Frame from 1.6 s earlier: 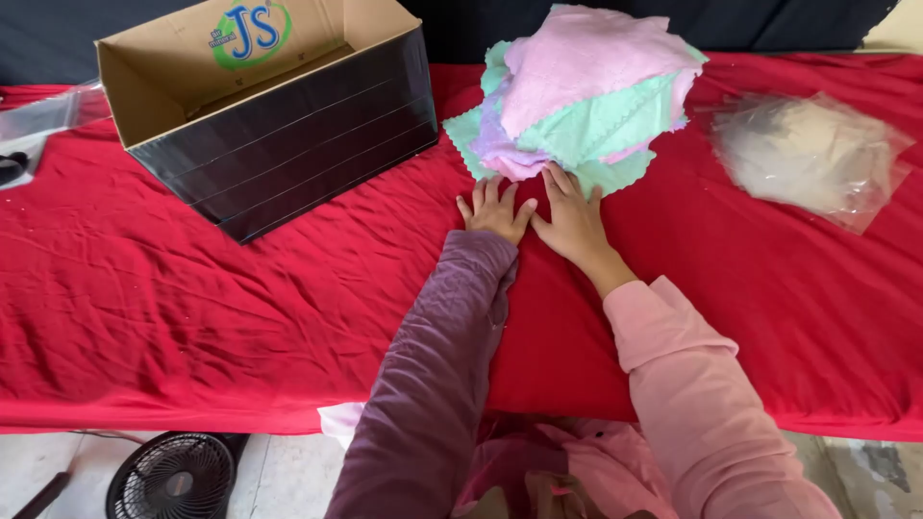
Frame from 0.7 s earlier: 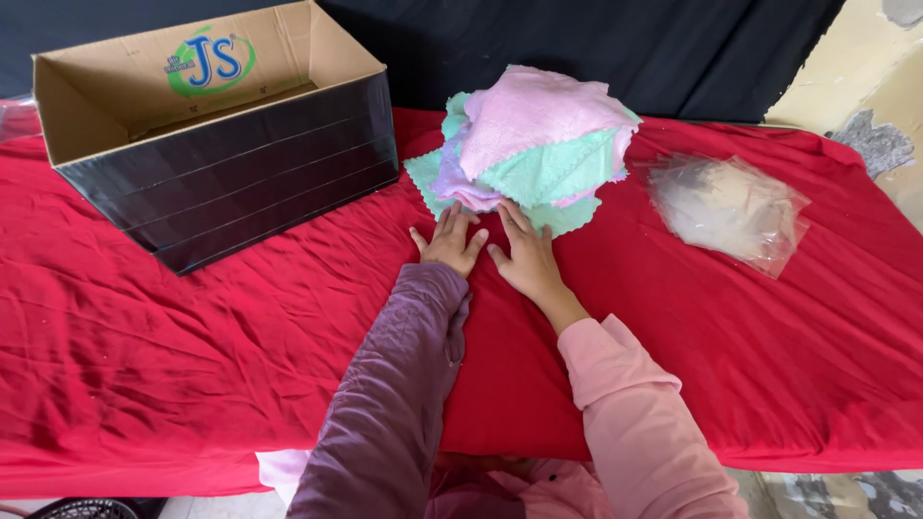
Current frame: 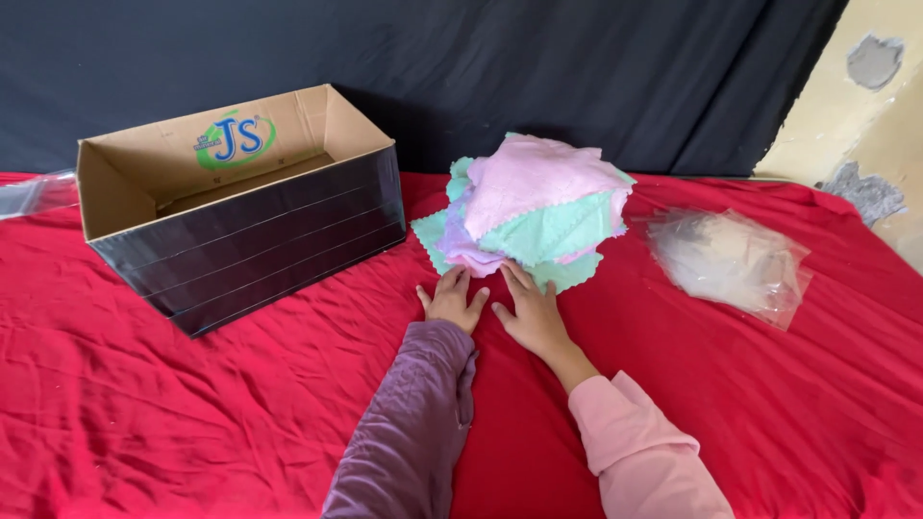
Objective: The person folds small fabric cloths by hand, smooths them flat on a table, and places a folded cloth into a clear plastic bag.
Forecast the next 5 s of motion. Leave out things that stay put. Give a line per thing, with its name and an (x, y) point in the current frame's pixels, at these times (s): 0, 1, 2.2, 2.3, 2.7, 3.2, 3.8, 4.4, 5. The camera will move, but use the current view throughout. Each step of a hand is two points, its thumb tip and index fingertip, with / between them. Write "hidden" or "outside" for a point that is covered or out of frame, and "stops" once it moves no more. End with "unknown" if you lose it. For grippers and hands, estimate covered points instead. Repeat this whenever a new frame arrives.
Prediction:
pink and green two-sided cloth: (534, 179) (534, 179) (534, 179) (534, 179) (543, 176) (546, 225) (517, 334) (494, 336) (490, 333)
pile of pastel cloths: (525, 222) (525, 222) (525, 222) (525, 222) (525, 222) (525, 222) (525, 222) (532, 211) (527, 180)
left hand: (487, 291)/(470, 272) (482, 299)/(465, 266) (497, 307)/(499, 287) (498, 307)/(499, 286) (498, 302)/(499, 285) (493, 271)/(493, 257) (450, 340)/(445, 304) (566, 364)/(569, 327) (561, 364)/(562, 336)
right hand: (493, 305)/(501, 266) (512, 286)/(507, 264) (523, 267)/(526, 240) (538, 250)/(552, 219) (580, 182)/(579, 168) (552, 282)/(563, 241) (542, 430)/(547, 373) (525, 279)/(506, 245) (514, 228)/(492, 204)

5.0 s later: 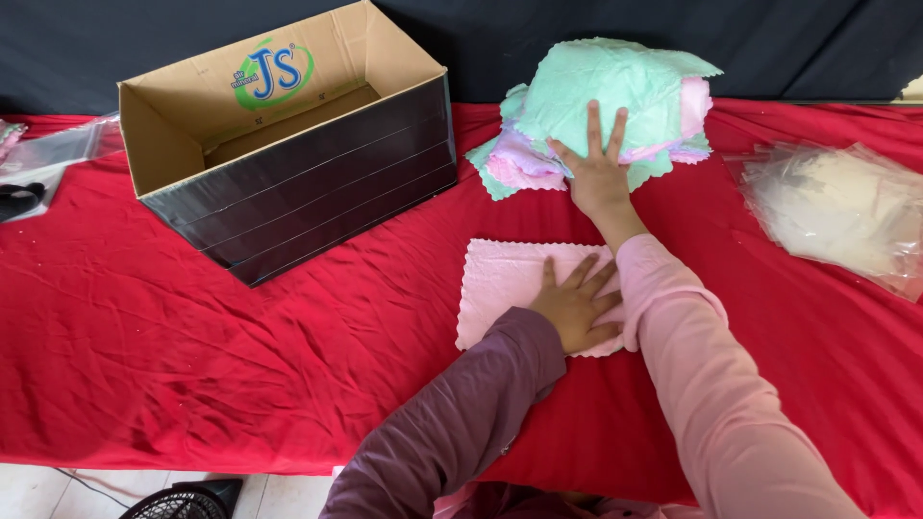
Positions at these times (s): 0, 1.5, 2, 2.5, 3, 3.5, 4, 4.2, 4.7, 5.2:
pink and green two-sided cloth: (545, 293) (559, 239) (555, 250) (543, 253) (558, 249) (564, 241) (563, 248) stops
left hand: (622, 328)/(624, 296) (532, 262)/(532, 230) (526, 248)/(504, 220) (464, 236)/(444, 213) (469, 237)/(455, 200) (542, 274)/(537, 240) (540, 264)/(524, 232) (522, 254)/(503, 225) (518, 253)/(507, 223) (491, 237)/(455, 211)
right hand: (575, 173)/(551, 144) (532, 262)/(533, 231) (588, 235)/(602, 207) (619, 228)/(616, 218) (628, 241)/(643, 199) (536, 266)/(534, 232) (605, 226)/(613, 204) (619, 223)/(649, 202) (614, 226)/(630, 199) (614, 226)/(627, 203)

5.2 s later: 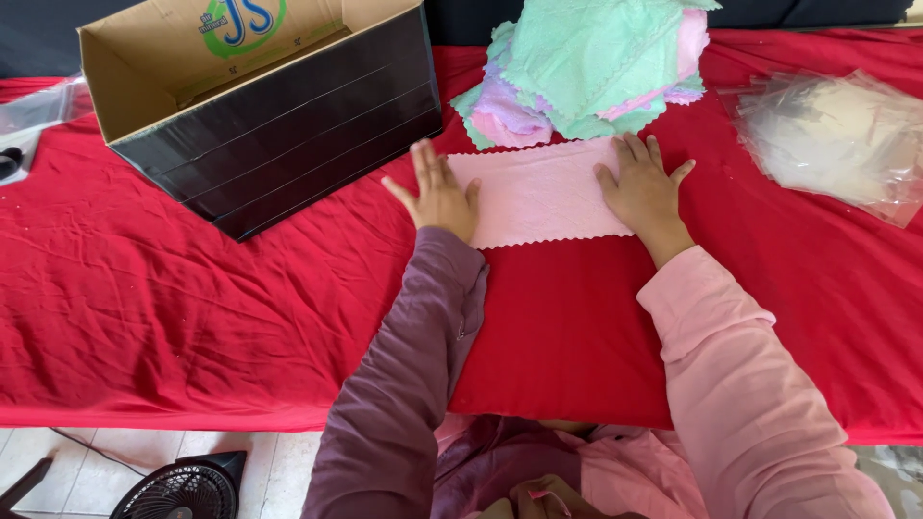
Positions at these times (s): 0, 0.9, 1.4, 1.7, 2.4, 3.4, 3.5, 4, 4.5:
pink and green two-sided cloth: (548, 193) (545, 192) (551, 193) (553, 193) (547, 193) (552, 163) (549, 170) (553, 195) (552, 191)
left hand: (477, 181)/(440, 157) (466, 181)/(436, 167) (516, 202)/(490, 171) (524, 188)/(513, 153) (473, 189)/(454, 162) (454, 183)/(466, 181) (455, 193)/(467, 198) (449, 188)/(467, 201) (527, 209)/(520, 179)
right hand: (602, 165)/(615, 142) (601, 166)/(615, 142) (604, 167)/(617, 143) (603, 168)/(618, 143) (614, 159)/(639, 126) (667, 176)/(631, 167) (651, 187)/(633, 182) (664, 190)/(636, 182) (528, 210)/(524, 181)

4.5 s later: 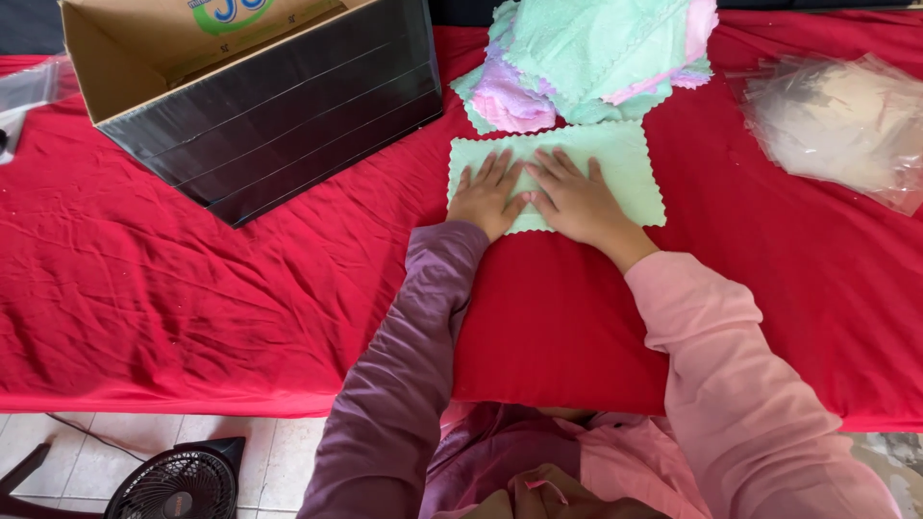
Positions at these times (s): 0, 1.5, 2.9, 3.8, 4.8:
left hand: (530, 195)/(522, 165) (504, 158)/(478, 138) (465, 166)/(440, 167) (460, 157)/(448, 158) (471, 165)/(455, 148)
right hand: (530, 197)/(526, 167) (583, 160)/(604, 132) (584, 161)/(603, 134) (497, 243)/(487, 205) (492, 240)/(486, 230)

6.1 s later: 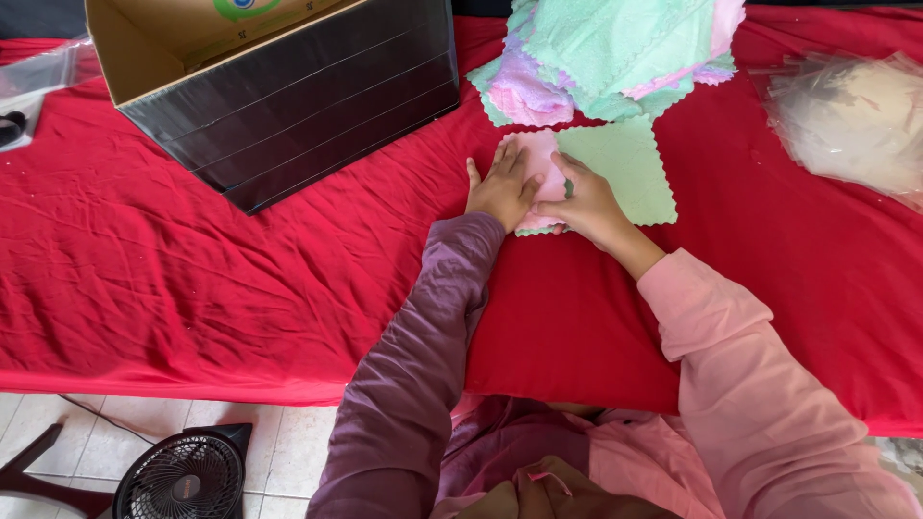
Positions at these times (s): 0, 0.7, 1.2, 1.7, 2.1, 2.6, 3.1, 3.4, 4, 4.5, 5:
left hand: (541, 177)/(528, 152) (544, 171)/(521, 139) (540, 168)/(540, 156) (563, 198)/(550, 159) (549, 179)/(549, 156) (535, 174)/(527, 143) (548, 176)/(538, 146) stops
right hand: (537, 208)/(561, 161) (538, 217)/(559, 163) (549, 204)/(558, 162) (565, 177)/(548, 149) (534, 192)/(520, 152) (536, 193)/(536, 166) (557, 181)/(552, 158) (571, 169)/(570, 146) (594, 157)/(602, 132) (607, 150)/(618, 126) (653, 136)/(660, 115)

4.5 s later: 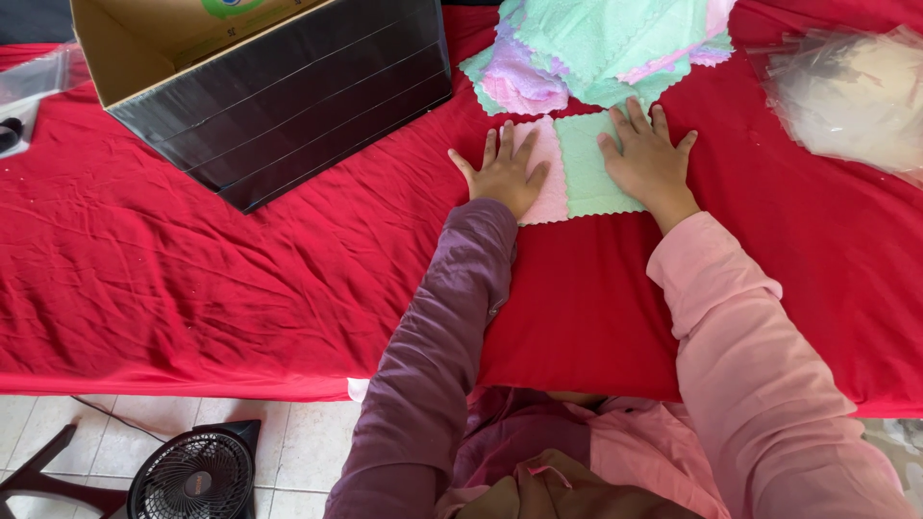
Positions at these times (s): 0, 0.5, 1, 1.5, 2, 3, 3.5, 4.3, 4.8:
pink and green two-sided cloth: (584, 164) (584, 165) (583, 165) (585, 165) (566, 166) (540, 162) (540, 158) (563, 131) (564, 159)
left hand: (544, 161)/(534, 132) (545, 159)/(532, 129) (545, 161)/(531, 130) (544, 160)/(530, 131) (540, 147)/(542, 123) (498, 151)/(519, 137) (493, 170)/(521, 148) (495, 143)/(518, 138) (532, 152)/(549, 130)
right hand: (605, 134)/(616, 110) (651, 118)/(659, 96) (675, 120)/(691, 121) (634, 167)/(685, 166) (594, 171)/(600, 155) (527, 215)/(531, 213) (504, 237)/(524, 219) (631, 128)/(620, 137) (596, 138)/(578, 109)

